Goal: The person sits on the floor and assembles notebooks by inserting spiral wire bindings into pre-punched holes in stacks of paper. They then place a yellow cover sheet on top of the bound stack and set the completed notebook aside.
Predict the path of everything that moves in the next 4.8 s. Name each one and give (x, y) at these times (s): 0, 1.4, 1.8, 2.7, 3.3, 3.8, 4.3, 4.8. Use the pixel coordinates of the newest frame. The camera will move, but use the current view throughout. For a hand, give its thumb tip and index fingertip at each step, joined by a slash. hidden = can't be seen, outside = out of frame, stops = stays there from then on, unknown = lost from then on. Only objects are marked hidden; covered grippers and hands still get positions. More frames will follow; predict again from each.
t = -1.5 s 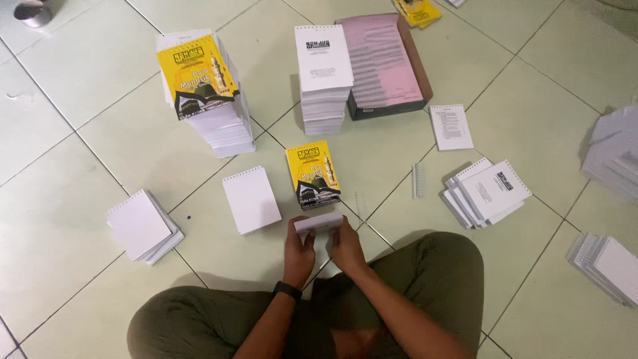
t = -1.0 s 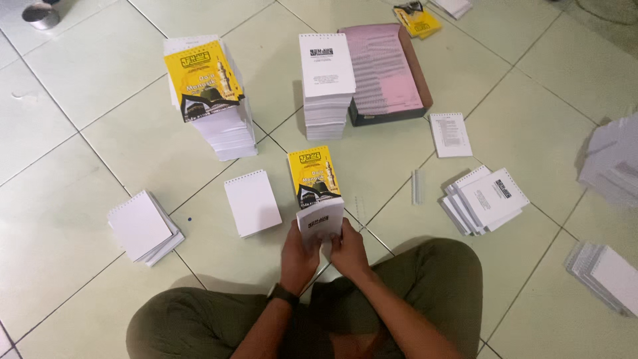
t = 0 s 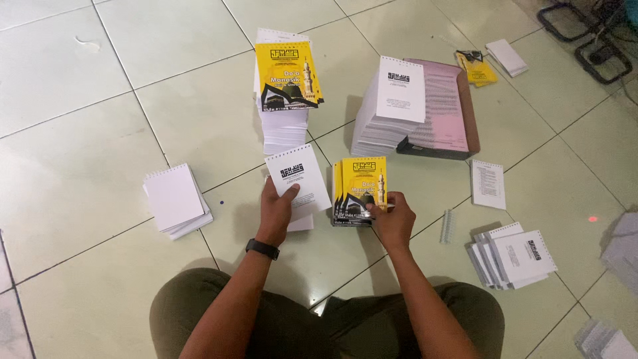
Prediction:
white punched paper block: (298, 182) (271, 181) (242, 173) (320, 200) (329, 208) (355, 241) (350, 239) (350, 225)
yellow cover sheet: (363, 188) (273, 172) (243, 168) (298, 197) (319, 178) hidden hidden hidden
white back cover sheet: (301, 221) (301, 221) (283, 210) (331, 203) (329, 211) hidden hidden hidden
left hand: (297, 189)/(288, 176) (266, 175)/(258, 167) (239, 169)/(234, 164) (311, 195)/(310, 186) (315, 199)/(318, 192) (342, 247)/(334, 232) (339, 253)/(336, 241) (347, 236)/(344, 222)
right hand: (368, 209)/(384, 202) (323, 194)/(326, 189) (288, 218)/(307, 204) (344, 215)/(356, 204) (345, 224)/(364, 204) (359, 260)/(367, 242) (354, 257)/(368, 244) (386, 249)/(393, 240)

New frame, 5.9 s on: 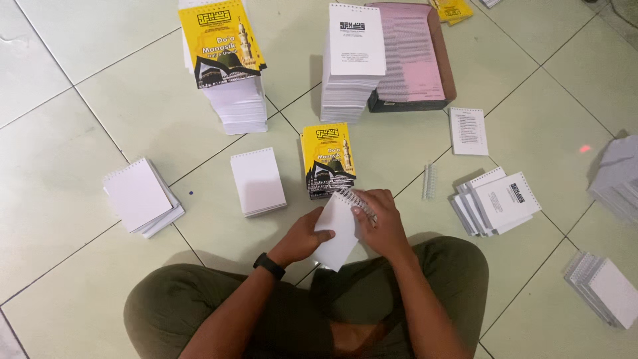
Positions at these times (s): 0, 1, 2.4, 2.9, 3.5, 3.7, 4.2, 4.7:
white punched paper block: (338, 231) (338, 212) (330, 214) (337, 228) (344, 235) (347, 239) (346, 241) (341, 238)
spiral binding wire: (359, 203) (379, 209) (382, 203) (350, 194) (358, 201) (365, 210) (365, 211) (359, 207)
left hand: (342, 233)/(327, 211) (334, 221)/(328, 203) (326, 216)/(319, 200) (332, 230)/(335, 215) (339, 238)/(339, 213) (340, 243)/(346, 217) (337, 241)/(345, 218) (334, 238)/(337, 209)
right hand: (355, 212)/(353, 196) (347, 221)/(361, 200) (366, 209)/(385, 199) (341, 200)/(343, 189) (350, 216)/(353, 202) (348, 222)/(345, 204) (346, 208)/(345, 209) (337, 215)/(343, 208)

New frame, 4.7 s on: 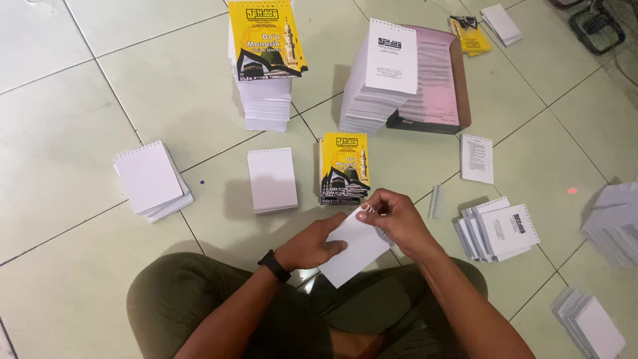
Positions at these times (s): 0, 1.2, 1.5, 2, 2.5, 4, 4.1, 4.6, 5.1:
white punched paper block: (355, 246) (351, 242) (349, 239) (348, 236) (344, 230) (347, 237) stops
spiral binding wire: (376, 218) (374, 208) (371, 205) (372, 203) (369, 199) (371, 207) stops
left hand: (347, 246)/(352, 217) (347, 242)/(352, 209) (344, 237)/(352, 213) (341, 234)/(349, 211) (338, 229)/(342, 200) (339, 236)/(350, 216) (339, 235)/(352, 216) (339, 231)/(347, 211) (337, 233)/(348, 213)
right hand: (356, 223)/(361, 217) (364, 223)/(375, 224) (366, 221)/(376, 222) (372, 225)/(383, 227) (370, 220)/(383, 222) (365, 222)/(367, 215) (365, 222)/(367, 215) (375, 226)/(382, 220) (375, 233)/(392, 214)

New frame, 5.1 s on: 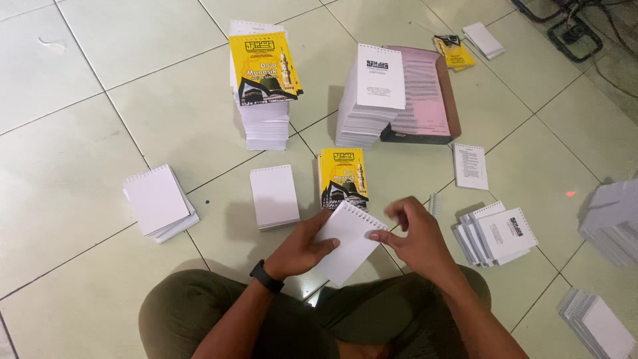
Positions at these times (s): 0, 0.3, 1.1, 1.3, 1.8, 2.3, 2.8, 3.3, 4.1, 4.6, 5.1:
white punched paper block: (349, 242) (350, 248) (346, 253) (348, 253) (345, 246) (339, 244) (341, 252) (311, 212) (151, 201) hidden hidden
spiral binding wire: (368, 213) (370, 217) (368, 218) (370, 217) (366, 214) (365, 216) (357, 217) (315, 176) (146, 175) hidden hidden
left hand: (337, 241)/(346, 221) (342, 246)/(351, 225) (338, 253)/(349, 225) (342, 255)/(353, 228) (334, 247)/(345, 226) (332, 247)/(340, 220) (335, 255)/(342, 222) (310, 213)/(290, 191) (155, 204)/(142, 214) (162, 214)/(147, 195) (173, 221)/(150, 201)
right hand: (374, 239)/(389, 221) (376, 235)/(375, 224) (361, 225)/(362, 223) (364, 228)/(364, 224) (365, 232)/(367, 228) (357, 229)/(364, 231) (351, 225)/(353, 219) (321, 232)/(335, 211) (156, 207)/(177, 192) (175, 217)/(191, 185) (183, 217)/(187, 186)

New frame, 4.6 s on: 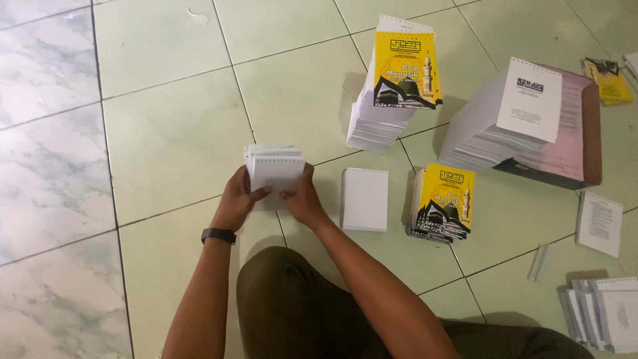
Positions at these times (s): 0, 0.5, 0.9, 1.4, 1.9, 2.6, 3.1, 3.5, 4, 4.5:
stack of bound white notebooks: (275, 176) (273, 184) (262, 188) stops
white punched paper block: (620, 312) (620, 312) (620, 312) (620, 312) outside outside (464, 269) (446, 264) (433, 259) (408, 194)
left hand: (273, 193)/(263, 171) (277, 200)/(261, 177) (270, 190)/(247, 183) (265, 184)/(231, 169) (438, 250)/(432, 240) (445, 250)/(447, 236) (463, 277)/(465, 268) (441, 271)/(442, 254) (431, 270)/(436, 257) (424, 208)/(413, 190)
right hand: (281, 197)/(299, 170) (287, 199)/(295, 171) (279, 199)/(289, 182) (351, 227)/(348, 214) outside outside (481, 284)/(508, 265) (462, 280)/(468, 267) (455, 279)/(460, 270) (484, 232)/(501, 226)

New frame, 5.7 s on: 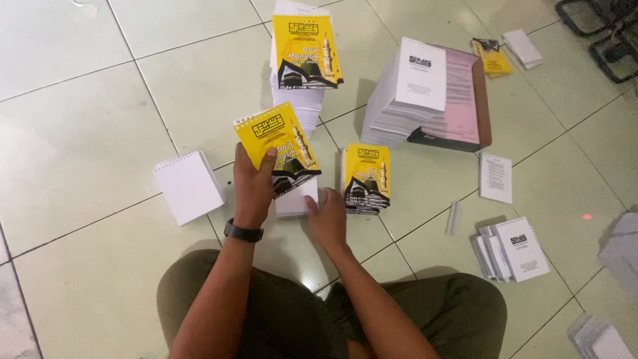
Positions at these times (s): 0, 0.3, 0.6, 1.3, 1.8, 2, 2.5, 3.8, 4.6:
white punched paper block: (276, 153) (275, 152) (272, 151) (280, 159) (366, 209) (375, 228) (375, 228) (368, 196) (369, 197)
white back cover sheet: (297, 197) (296, 195) (300, 188) (360, 162) (365, 212) hidden hidden hidden hidden
bunch of spiral binding wires: (455, 217) (455, 217) (455, 217) (455, 217) (455, 217) (455, 217) (455, 217) (413, 208) (428, 207)
left hand: (273, 149)/(265, 147) (273, 149)/(264, 147) (268, 150)/(258, 144) (280, 154)/(272, 145) (362, 213)/(353, 196) (359, 235)/(353, 215) (360, 240)/(357, 227) (360, 208)/(353, 208) (363, 210)/(357, 209)
right hand: (308, 199)/(323, 194) (301, 198)/(317, 194) (311, 198)/(326, 192) (368, 189)/(361, 193) (374, 232)/(380, 218) (378, 248)/(386, 234) (368, 248)/(379, 236) (421, 217)/(432, 211) (439, 222)/(444, 208)

